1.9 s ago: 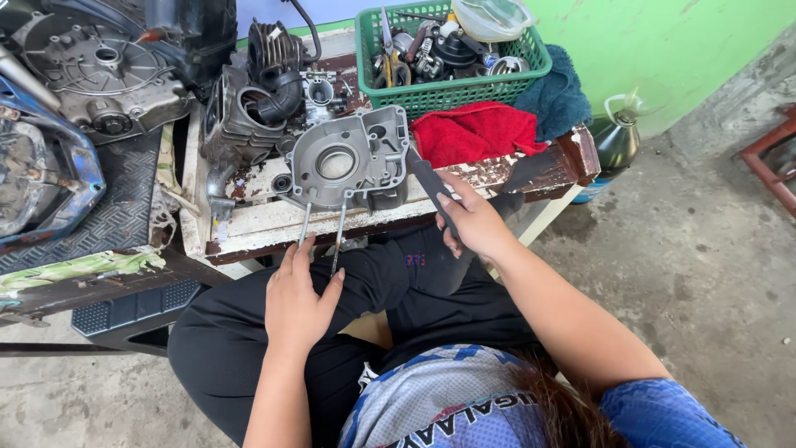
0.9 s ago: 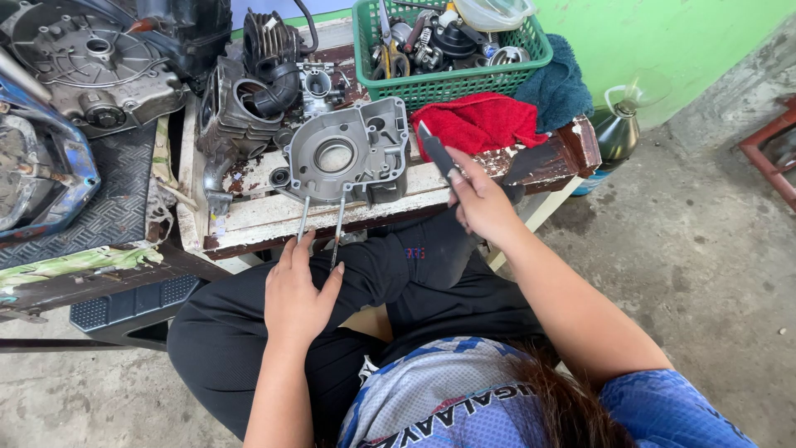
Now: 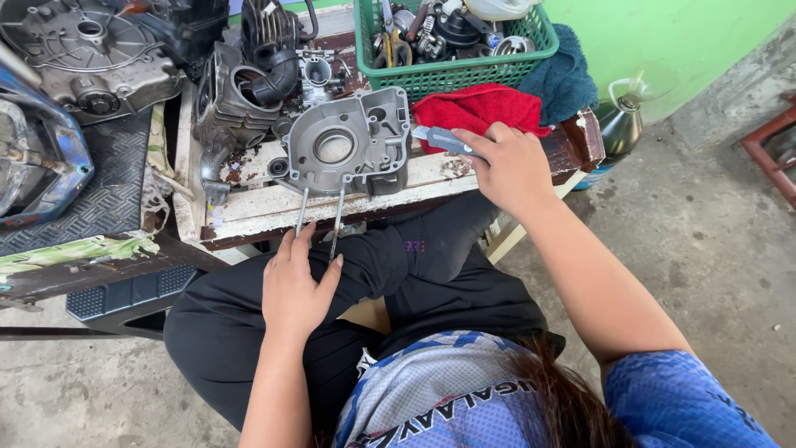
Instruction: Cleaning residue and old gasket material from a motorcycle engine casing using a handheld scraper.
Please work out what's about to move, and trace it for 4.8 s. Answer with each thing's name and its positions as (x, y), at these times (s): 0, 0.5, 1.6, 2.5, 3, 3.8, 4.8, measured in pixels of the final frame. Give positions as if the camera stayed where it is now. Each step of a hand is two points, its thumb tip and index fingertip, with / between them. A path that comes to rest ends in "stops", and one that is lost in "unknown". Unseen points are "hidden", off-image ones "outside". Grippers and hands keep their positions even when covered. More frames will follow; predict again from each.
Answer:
dark grey utility knife scraper: (453, 142) (454, 142) (455, 143) (464, 159) (432, 159) (424, 155) (423, 153)
silver engine casing with two long studs: (348, 142) (348, 142) (348, 142) (321, 145) (316, 150) stops
left hand: (341, 260)/(311, 223) (341, 261)/(312, 225) (341, 264)/(315, 226) (381, 224)/(357, 175) (372, 195)/(357, 162) (370, 194)/(358, 167) (370, 196)/(358, 169)
right hand: (465, 158)/(456, 136) (464, 158)/(456, 134) (469, 160)/(458, 134) (454, 156)/(447, 152) (417, 160)/(408, 134) (420, 163)/(418, 148) (420, 162)/(416, 147)

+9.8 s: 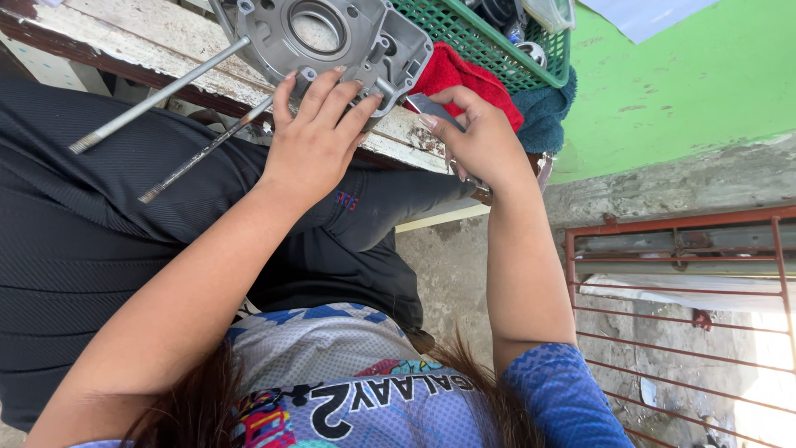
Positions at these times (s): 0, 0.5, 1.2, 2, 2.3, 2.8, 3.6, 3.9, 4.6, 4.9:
right hand: (430, 125)/(431, 111) (429, 123)/(430, 109) (426, 124)/(428, 109) (425, 129)/(424, 109) (425, 127)/(425, 108) (426, 129)/(426, 111) (428, 121)/(429, 108) (427, 120)/(432, 107) (427, 122)/(432, 109) (444, 112)/(447, 95)

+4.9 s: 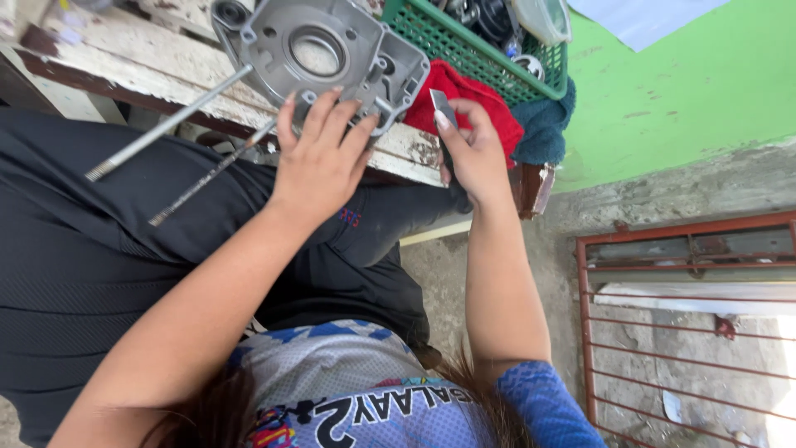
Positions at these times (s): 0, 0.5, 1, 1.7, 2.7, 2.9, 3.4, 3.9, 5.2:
dark grey utility knife scraper: (449, 134) (462, 153) (465, 170) (458, 138) (443, 135) (442, 136) (446, 132) stops
silver engine casing with two long studs: (332, 66) (339, 48) (354, 60) (354, 65) (349, 72) stops
left hand: (368, 147)/(372, 113) (385, 130)/(383, 81) (395, 159)/(393, 89) (397, 151)/(395, 97) (389, 141)/(392, 106) (388, 141)/(392, 106) (387, 138)/(391, 107) stops
right hand: (444, 122)/(447, 106) (465, 134)/(481, 107) (467, 148)/(461, 134) (438, 141)/(443, 126) (422, 132)/(434, 127) (421, 133)/(435, 127) (421, 132)/(438, 128) (429, 127)/(438, 122) (427, 128)/(438, 126)

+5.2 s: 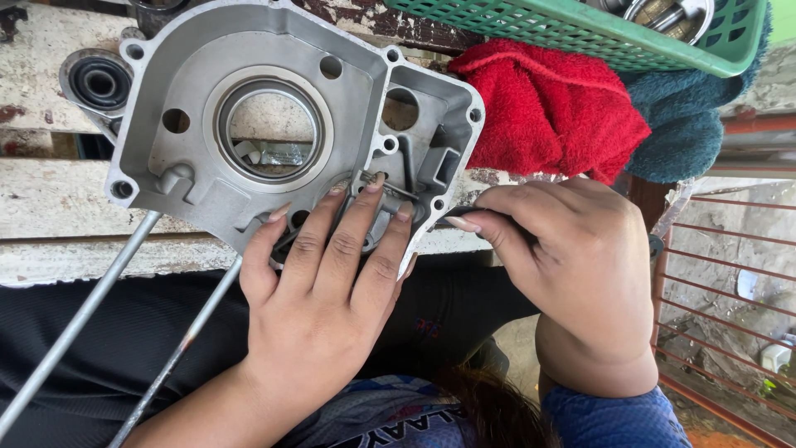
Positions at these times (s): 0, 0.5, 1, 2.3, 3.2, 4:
dark grey utility knife scraper: (495, 220) (496, 228) (496, 227) (489, 238) (494, 232) (493, 231)
right hand: (465, 218)/(485, 212) (460, 218)/(484, 211) (457, 225)/(478, 216) stops

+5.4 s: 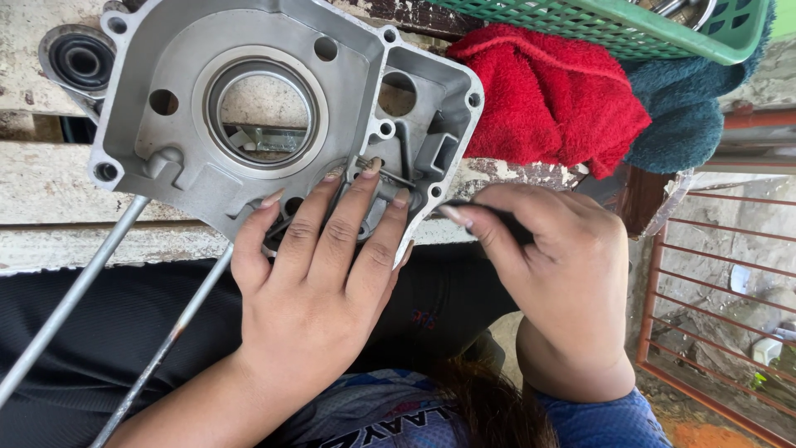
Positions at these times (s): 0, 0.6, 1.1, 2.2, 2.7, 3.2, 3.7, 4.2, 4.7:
dark grey utility knife scraper: (501, 219) (509, 211) (509, 215) (511, 212) (513, 207) (511, 204) stops
right hand: (462, 214)/(483, 202) (465, 206)/(488, 198) (464, 208)/(486, 197) (466, 209)/(482, 196) (468, 214)/(484, 195) (461, 199)/(474, 180) (450, 188)/(489, 183) (451, 187)/(483, 186) (456, 184)/(491, 191)

